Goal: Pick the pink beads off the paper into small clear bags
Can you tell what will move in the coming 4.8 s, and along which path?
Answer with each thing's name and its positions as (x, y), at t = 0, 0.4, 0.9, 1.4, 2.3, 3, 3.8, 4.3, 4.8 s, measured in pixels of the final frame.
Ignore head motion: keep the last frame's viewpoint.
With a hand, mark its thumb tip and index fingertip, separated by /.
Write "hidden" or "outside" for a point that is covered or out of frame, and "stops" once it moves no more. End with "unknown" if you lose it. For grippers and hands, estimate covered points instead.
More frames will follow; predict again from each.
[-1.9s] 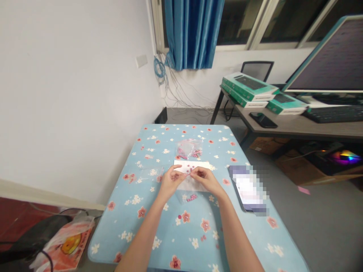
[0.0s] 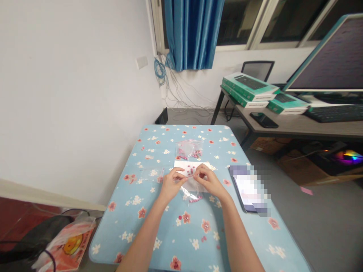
small clear zip bag: (192, 189) (194, 188) (190, 178) (196, 147) stops
small clear zip bag: (151, 175) (151, 175) (151, 175) (151, 175) (154, 175) (170, 172) (177, 176) stops
left hand: (187, 179)/(185, 173) (187, 180)/(186, 171) (179, 171)/(175, 163) (172, 166)/(169, 163) (162, 186)/(161, 164) (183, 180)/(177, 165) (187, 185)/(182, 168) stops
right hand: (193, 175)/(195, 179) (196, 174)/(198, 178) (195, 173)/(196, 176) (201, 143)/(204, 141) (199, 169)/(197, 167) (191, 175)/(189, 174) (188, 175)/(185, 175) (189, 174)/(187, 173) (190, 172)/(188, 172)

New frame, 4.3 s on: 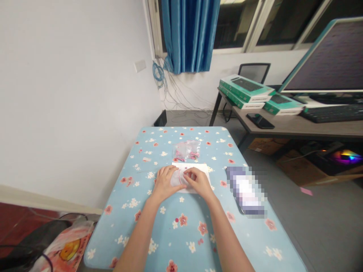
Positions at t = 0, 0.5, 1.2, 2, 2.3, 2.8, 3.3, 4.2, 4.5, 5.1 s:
right hand: (186, 176)/(184, 174) (187, 174)/(186, 174) (186, 174)/(185, 174) (191, 175)/(190, 174) (191, 176)/(192, 176) (190, 175)/(190, 176) (185, 176)/(184, 176) (191, 175)/(191, 174) (191, 174)/(190, 174) (188, 173)/(188, 174)

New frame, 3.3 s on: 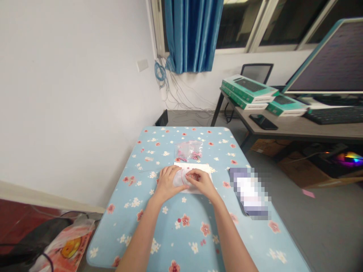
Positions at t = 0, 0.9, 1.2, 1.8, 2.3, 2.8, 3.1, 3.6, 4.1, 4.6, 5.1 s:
pink bead: (191, 172) (191, 172) (191, 172) (189, 174) (185, 176) hidden hidden hidden hidden hidden hidden
pink bead: hidden hidden hidden hidden hidden (191, 172) (191, 171) (191, 171) (189, 172) (185, 176) hidden
right hand: (187, 177)/(187, 177) (194, 175)/(193, 175) (193, 174)/(192, 174) (190, 174)/(190, 174) (186, 177)/(186, 177) (193, 171)/(192, 170) (194, 171)/(192, 171) (192, 172)/(191, 172) (190, 173)/(189, 173) (186, 178)/(185, 178) (196, 170)/(195, 167)

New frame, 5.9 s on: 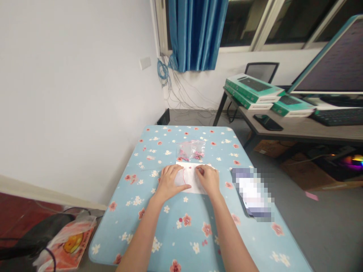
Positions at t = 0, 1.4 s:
right hand: (199, 169)/(196, 170) (191, 173)/(189, 171)

